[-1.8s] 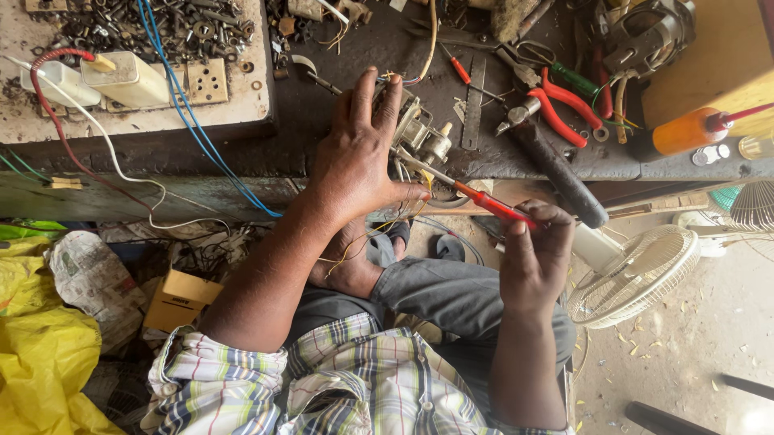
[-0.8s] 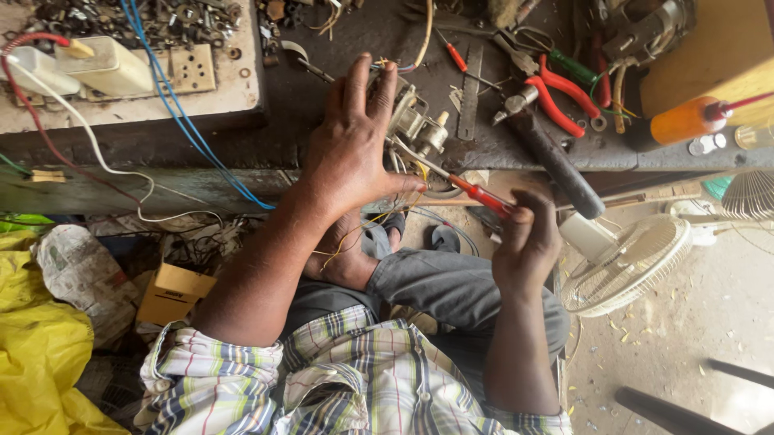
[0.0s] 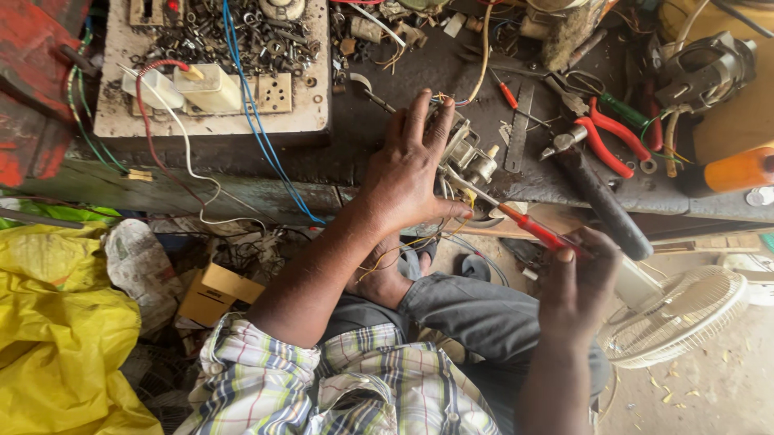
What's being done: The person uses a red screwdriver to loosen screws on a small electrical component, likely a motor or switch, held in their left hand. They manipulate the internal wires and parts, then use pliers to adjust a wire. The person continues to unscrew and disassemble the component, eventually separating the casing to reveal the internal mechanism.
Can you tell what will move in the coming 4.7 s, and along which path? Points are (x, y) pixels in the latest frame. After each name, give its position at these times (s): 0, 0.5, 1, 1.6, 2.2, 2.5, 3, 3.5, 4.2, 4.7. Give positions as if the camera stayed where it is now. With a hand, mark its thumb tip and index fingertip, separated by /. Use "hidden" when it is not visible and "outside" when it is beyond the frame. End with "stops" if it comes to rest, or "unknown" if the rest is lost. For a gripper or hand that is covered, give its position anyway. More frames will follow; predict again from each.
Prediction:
red-handled screwdriver: (514, 215) (504, 223) (502, 225) (503, 224) (510, 229) (522, 232) (518, 229) (502, 233) (505, 234) (493, 226)
small metal fan motor with wires: (460, 145) (453, 148) (466, 149) (468, 149) (473, 152) stops
left hand: (467, 218)/(445, 96) (464, 220)/(443, 98) (472, 222)/(457, 100) (472, 222)/(458, 102) (479, 226)/(464, 101) (479, 227)/(467, 106) stops
right hand: (566, 250)/(580, 234) (562, 251)/(559, 240) (556, 257)/(558, 238) (554, 254)/(562, 239) (559, 258)/(564, 244) (560, 277)/(582, 268) (554, 262)/(568, 251) (544, 260)/(547, 247) (540, 261)/(549, 249) (535, 258)/(545, 246)

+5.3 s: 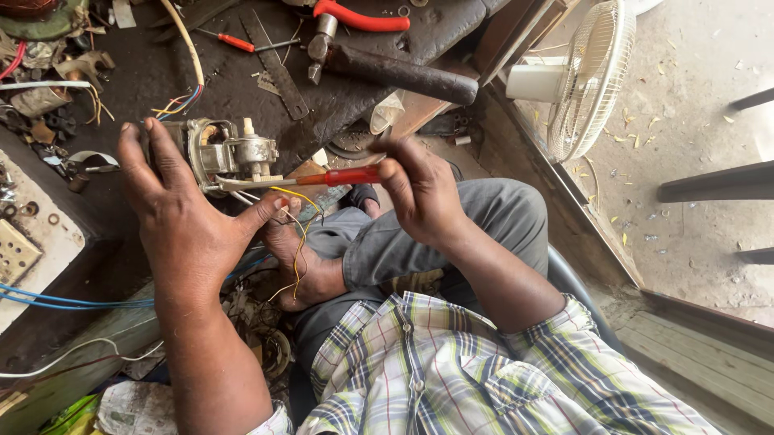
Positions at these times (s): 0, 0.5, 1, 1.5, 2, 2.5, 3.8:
red-handled screwdriver: (322, 179) (312, 175) (298, 179) (291, 178) (293, 179) (310, 172) (300, 187)
small metal fan motor with wires: (208, 152) (205, 154) (197, 152) (190, 154) (192, 153) (200, 150) (217, 141)
left hand: (284, 198)/(147, 119) (276, 198)/(138, 120) (277, 197)/(130, 124) (273, 198)/(117, 126) (275, 196)/(116, 125) (277, 196)/(132, 126) (307, 177)/(140, 117)
right hand: (377, 167)/(377, 145) (367, 174)/(374, 133) (368, 182)/(378, 145) (365, 172)/(379, 148) (368, 168)/(380, 154) (375, 155)/(378, 145) (390, 178)/(400, 155)

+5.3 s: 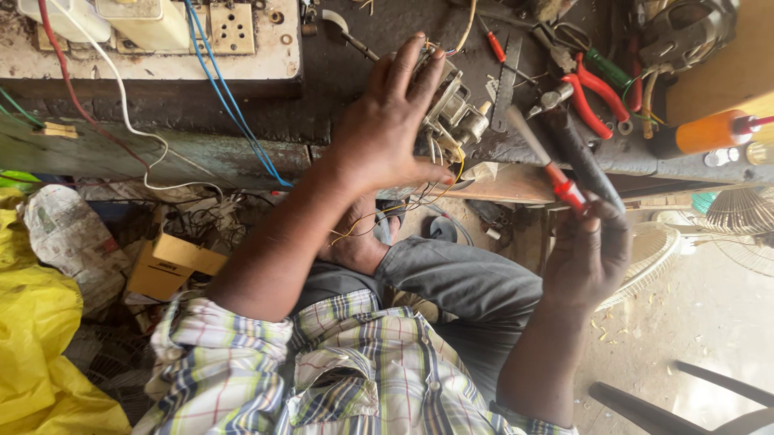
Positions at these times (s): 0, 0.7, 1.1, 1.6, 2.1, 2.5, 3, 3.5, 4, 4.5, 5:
red-handled screwdriver: (556, 176) (489, 41) stops
left hand: (442, 181)/(434, 53) (412, 131)/(430, 72) (416, 129)/(435, 71) (416, 129)/(432, 69) (413, 128)/(429, 68) (411, 126)/(429, 64) (414, 127)/(431, 68) (417, 126)/(434, 65) (416, 127)/(434, 64) (416, 128)/(433, 65) (423, 142)/(446, 61)
right hand: (590, 217)/(594, 202) (485, 156)/(495, 128) (443, 151)/(448, 134) (447, 152)/(454, 138) (444, 151)/(449, 131) (436, 159)/(449, 127) (429, 181)/(445, 167) (446, 163)/(463, 135) (444, 145)/(451, 131) (461, 160)/(467, 151) (546, 104)/(560, 96)

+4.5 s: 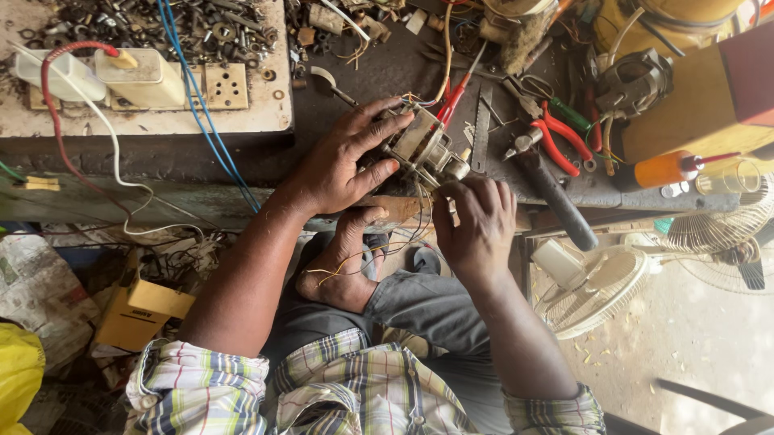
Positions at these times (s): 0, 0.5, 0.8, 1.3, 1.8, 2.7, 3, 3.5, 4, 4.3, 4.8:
small metal fan motor with wires: (421, 141) (427, 144) (435, 141) (436, 146) (588, 60) (406, 114) (395, 112) (388, 165) (398, 174) (403, 154) (414, 153)
left hand: (396, 168)/(409, 114) (403, 180)/(420, 111) (409, 175)/(464, 96) (392, 171)/(447, 127) (536, 130)/outside (421, 140)/(382, 77) (418, 136)/(362, 77) (384, 176)/(376, 126) (379, 201)/(395, 159) (401, 197)/(401, 137) (404, 194)/(418, 135)
right hand: (438, 196)/(443, 187) (510, 145)/(522, 137) (478, 216)/(497, 201) (458, 353)/(460, 343) (435, 366)/(425, 345) (500, 171)/(504, 129) (515, 162)/(515, 141) (506, 168)/(507, 145) (474, 10)/outside (455, 81)/(466, 62) (428, 106)/(463, 78)

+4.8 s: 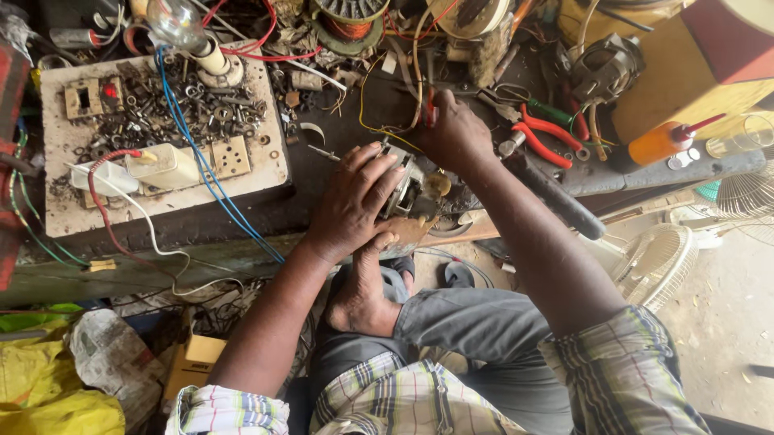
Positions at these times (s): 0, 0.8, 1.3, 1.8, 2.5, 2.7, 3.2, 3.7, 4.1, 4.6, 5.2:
red-handled screwdriver: (431, 109) (466, 104) (455, 253) (441, 237) (447, 235) (448, 228) (449, 228) (451, 229) (453, 230) (465, 222) (462, 223)
left hand: (403, 219)/(401, 166) (424, 195)/(386, 163) (417, 193)/(385, 170) (414, 194)/(383, 170) (419, 194)/(384, 170) (416, 193)/(383, 168) (417, 195)/(382, 166) (417, 214)/(393, 170) (416, 212)/(395, 171) (421, 207)/(394, 168) (425, 205)/(389, 161)
right hand: (412, 136)/(439, 103) (478, 119)/(475, 95) (479, 288)/(482, 261) (471, 263)/(459, 249) (476, 256)/(464, 250) (479, 247)/(467, 238) (480, 245)/(466, 242) (475, 245)/(473, 241) (474, 246)/(474, 233) (495, 238)/(516, 208) (520, 236)/(505, 241)

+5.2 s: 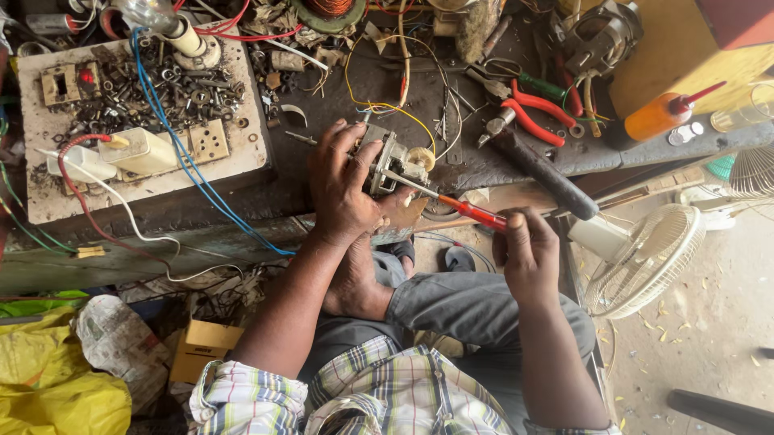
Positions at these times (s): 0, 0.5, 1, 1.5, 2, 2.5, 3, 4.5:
red-handled screwdriver: (457, 205) (457, 203) (464, 201) (466, 200) stops
left hand: (415, 187)/(376, 142) (415, 190)/(374, 139) (416, 191)/(333, 123) (419, 189)/(333, 126) (419, 190)/(340, 127) (421, 192)/(332, 127) (422, 192)/(351, 150) (415, 186)/(347, 154)
right hand: (514, 218)/(500, 223) (515, 212)/(517, 195) (523, 211)/(520, 195) (523, 211)/(519, 192) (517, 219)/(519, 196) (516, 225)/(526, 196) (518, 224)/(540, 196) (525, 222)/(539, 200)

